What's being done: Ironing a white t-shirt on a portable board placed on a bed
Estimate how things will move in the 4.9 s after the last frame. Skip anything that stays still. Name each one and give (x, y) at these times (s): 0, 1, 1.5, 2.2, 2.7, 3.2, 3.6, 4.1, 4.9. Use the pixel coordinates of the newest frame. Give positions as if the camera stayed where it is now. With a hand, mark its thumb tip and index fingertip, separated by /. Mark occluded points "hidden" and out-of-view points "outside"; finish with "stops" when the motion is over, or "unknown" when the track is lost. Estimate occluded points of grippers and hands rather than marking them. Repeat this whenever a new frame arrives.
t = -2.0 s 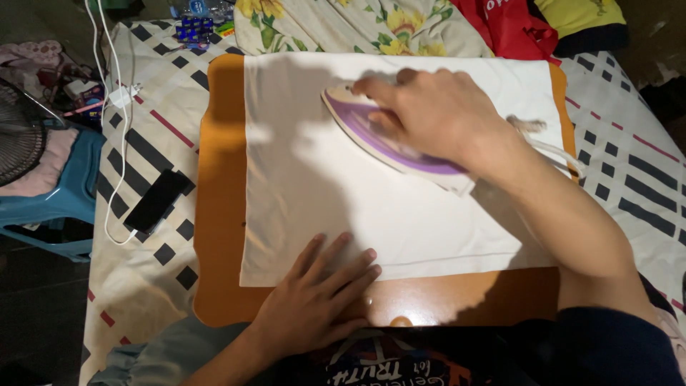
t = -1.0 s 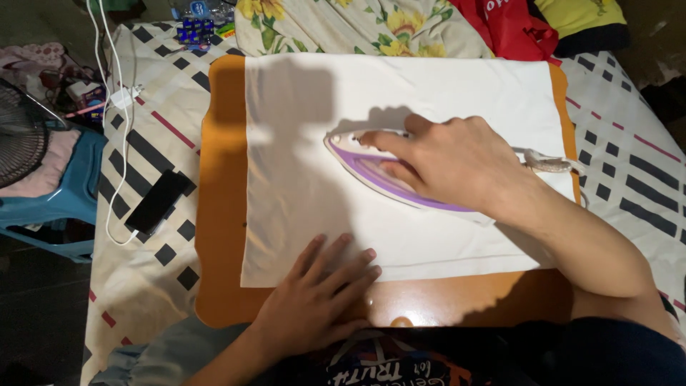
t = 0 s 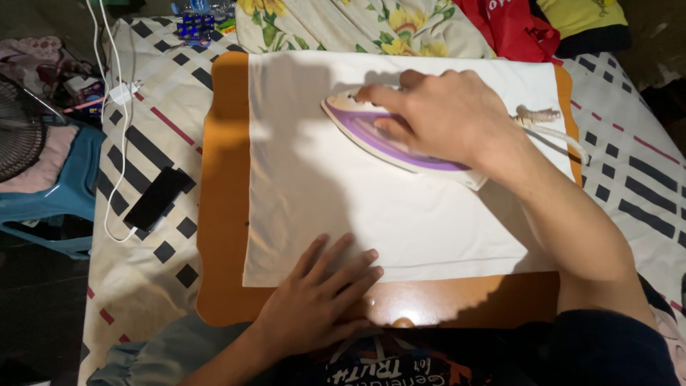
purple and white clothes iron: (405, 139) (429, 97) (424, 142) (437, 92) (423, 126) (407, 75) (401, 97) (395, 117) (415, 133)
right hand: (377, 123)/(363, 96) (406, 61)/(404, 36) (399, 121)/(391, 95) (413, 55)/(410, 29) (400, 112)/(380, 84) (383, 39)/(377, 14) (370, 70)/(360, 52) (366, 89)/(355, 67) (388, 110)/(381, 91)

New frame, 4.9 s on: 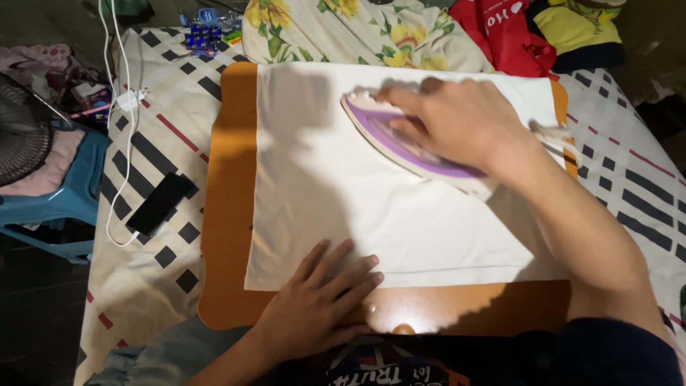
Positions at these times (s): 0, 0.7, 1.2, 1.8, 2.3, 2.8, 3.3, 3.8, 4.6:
purple and white clothes iron: (418, 142) (448, 183) (479, 104) (470, 141) (458, 182) (452, 211) (460, 224) (476, 158) (634, 188)
right hand: (392, 119)/(385, 101) (427, 164)/(415, 138) (460, 64)/(463, 37) (444, 113)/(438, 83) (437, 168)/(428, 138) (431, 209)/(412, 183) (446, 237)/(403, 229) (449, 139)/(437, 111) (620, 163)/(608, 164)

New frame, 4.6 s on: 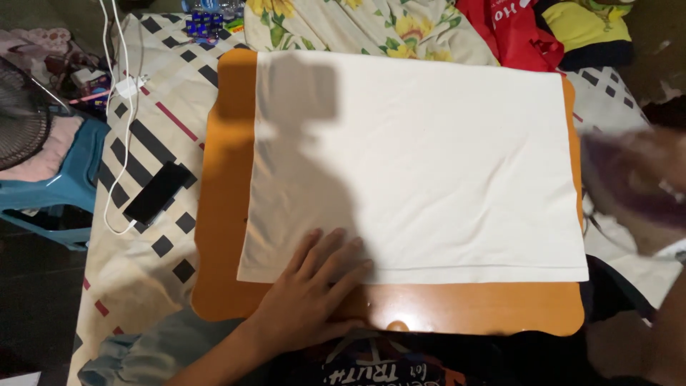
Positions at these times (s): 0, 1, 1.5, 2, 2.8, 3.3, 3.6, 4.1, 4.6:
purple and white clothes iron: (635, 188) (588, 240) hidden hidden (587, 226) stops
white t-shirt: (413, 172) (413, 172) (414, 175) (411, 173) (399, 201) (389, 215) (392, 239) (399, 242) (399, 247)
left hand: (368, 325)/(370, 265) (280, 227)/(256, 211) (267, 267)/(235, 260) (252, 267)/(228, 276) (254, 350)/(252, 351) (217, 260)/(204, 253) (178, 218)/(181, 214) (219, 189)/(197, 163) (215, 189)/(203, 164)
right hand: (622, 162)/(609, 162) (585, 191)/(580, 181) (534, 245)/(576, 252) (562, 238)/(569, 248) (482, 350)/(500, 360) (436, 289)/(448, 303) (455, 193)/(459, 200) (488, 166)/(488, 176) (637, 226)/(618, 241)

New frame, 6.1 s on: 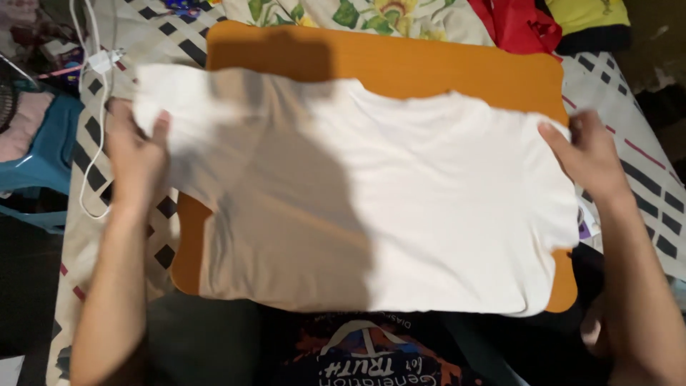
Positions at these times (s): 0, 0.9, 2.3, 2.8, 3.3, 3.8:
white t-shirt: (375, 202) (345, 186) (384, 187) stops
left hand: (163, 114)/(151, 108) (156, 128)/(92, 94) (367, 130)/(374, 84) stops
right hand: (542, 124)/(567, 131) (483, 49)/(516, 27) (391, 145)/(387, 87) stops

